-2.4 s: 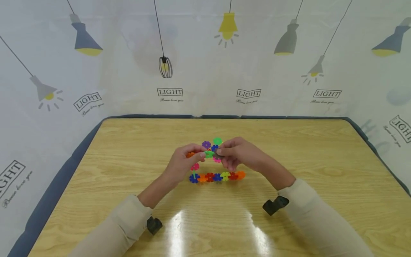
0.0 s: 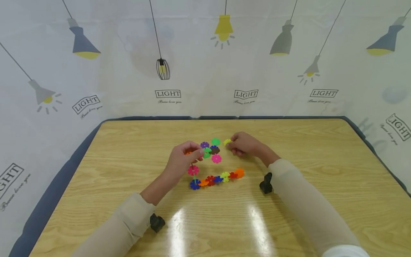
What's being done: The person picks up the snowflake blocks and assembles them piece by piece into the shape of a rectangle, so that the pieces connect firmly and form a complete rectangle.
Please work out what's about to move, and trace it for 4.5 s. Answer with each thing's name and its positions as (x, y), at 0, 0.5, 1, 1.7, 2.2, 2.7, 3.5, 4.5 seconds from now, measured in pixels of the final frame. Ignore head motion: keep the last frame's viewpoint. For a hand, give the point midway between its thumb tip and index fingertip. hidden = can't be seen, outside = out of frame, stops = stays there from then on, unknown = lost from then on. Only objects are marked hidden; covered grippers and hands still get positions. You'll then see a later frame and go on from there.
multicolored snowflake block assembly: (207, 171) (208, 171) (208, 170) (208, 170) (209, 173) (211, 181) (212, 186) (213, 188)
yellow snowflake block: (227, 143) (228, 144) (226, 149) (222, 149) (221, 148) (214, 154) (206, 158) (206, 161)
left hand: (204, 150) (205, 148) (205, 149) (206, 149) (206, 150) (213, 155) (206, 161) (207, 163)
right hand: (228, 146) (228, 145) (227, 150) (225, 151) (223, 151) (217, 155) (218, 153) (221, 154)

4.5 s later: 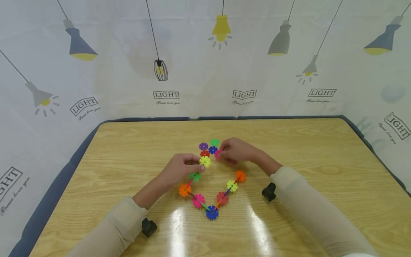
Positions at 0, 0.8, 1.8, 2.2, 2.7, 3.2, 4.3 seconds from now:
yellow snowflake block: (205, 162) (204, 156) (206, 157) (202, 162) (201, 169) (201, 172) (201, 173)
pink snowflake block: (218, 155) (214, 152) (213, 154) (205, 157) (202, 162) stops
green snowflake block: (215, 143) (215, 143) (215, 143) (215, 143) (215, 143) (215, 143) (224, 142)
left hand: (205, 164) (205, 159) (208, 161) (203, 163) (203, 167) (203, 171) (201, 172)
right hand: (220, 155) (214, 151) (210, 151) (213, 141) (219, 138) (216, 139) (224, 143)

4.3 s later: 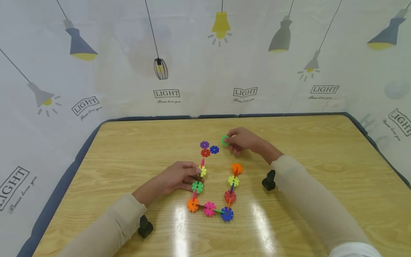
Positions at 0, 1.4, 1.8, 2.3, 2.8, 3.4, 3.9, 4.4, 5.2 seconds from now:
brown snowflake block: (200, 179) (199, 179) (198, 179) (197, 184) (197, 188) stops
yellow snowflake block: (202, 171) (202, 171) (201, 171) (199, 175) (197, 179) stops
pink snowflake block: (203, 163) (202, 163) (202, 163) (200, 168) (198, 171) stops
green snowflake block: (225, 141) (203, 155) (202, 157) (200, 160) (198, 164) stops
blue snowflake block: (215, 149) (215, 149) (215, 149) (215, 149) (215, 149) (215, 149) (217, 149) (221, 148) (211, 157)
right hand: (225, 142) (206, 155) (205, 156) (203, 160) (211, 145) (213, 147) (218, 149) (221, 151) (213, 159)

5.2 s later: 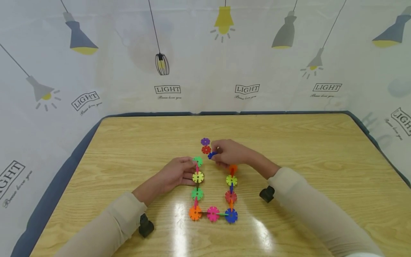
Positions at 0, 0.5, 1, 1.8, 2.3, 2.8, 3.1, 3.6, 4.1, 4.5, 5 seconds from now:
blue snowflake block: (212, 154) (206, 158) stops
purple snowflake block: (205, 141) (205, 141) (205, 141) (205, 141) (205, 141) (207, 140) (211, 139) (218, 143) (219, 153) (216, 157) (214, 160)
right hand: (214, 156) (208, 159) (205, 161) (215, 140) (207, 138) (208, 141) (212, 141) (220, 144) (219, 151) (216, 156) (214, 160)

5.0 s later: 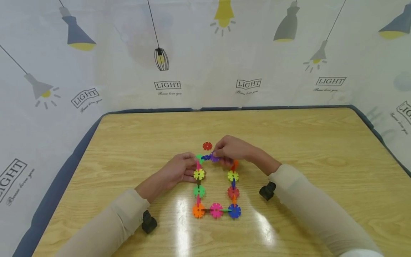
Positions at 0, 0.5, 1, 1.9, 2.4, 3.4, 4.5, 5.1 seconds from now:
red snowflake block: (207, 146) (207, 146) (207, 146) (206, 146) (210, 145) (225, 148) (222, 152) (219, 152)
right hand: (215, 156) (213, 157) (215, 151) (206, 144) (211, 146) (226, 150) (222, 156) (220, 156)

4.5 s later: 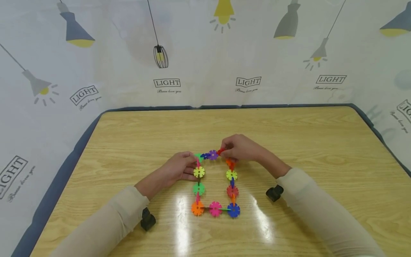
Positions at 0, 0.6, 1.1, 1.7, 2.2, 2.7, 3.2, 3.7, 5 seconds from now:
multicolored snowflake block assembly: (215, 183) (216, 183) (216, 183) (217, 182) (217, 182) (217, 181) (219, 180) (219, 176) (220, 173)
brown snowflake block: (198, 181) (199, 181) (200, 181) (200, 181) (201, 182) (200, 183) (201, 181) (202, 175) (204, 172)
yellow snowflake block: (199, 172) (199, 172) (200, 172) (200, 172) (200, 173) (200, 173) (200, 172) (201, 166) (203, 164)
pink snowflake block: (198, 163) (198, 164) (199, 164) (199, 164) (199, 165) (199, 165) (200, 163) (201, 157) (202, 155)
green snowflake block: (199, 157) (198, 157) (199, 157) (199, 157) (199, 158) (199, 157) (201, 155) (202, 149) (202, 146)
blue snowflake block: (205, 156) (204, 156) (205, 156) (206, 156) (205, 156) (206, 157) (207, 155) (208, 148) (208, 146)
purple snowflake block: (213, 155) (212, 154) (212, 154) (213, 154) (213, 155) (213, 155) (215, 154) (216, 149) (217, 146)
left hand: (198, 159) (197, 159) (198, 158) (198, 159) (198, 159) (198, 159) (200, 155) (201, 149) (205, 143)
right hand: (221, 154) (219, 154) (222, 151) (226, 156) (229, 153) (228, 150) (228, 147) (230, 145) (229, 142)

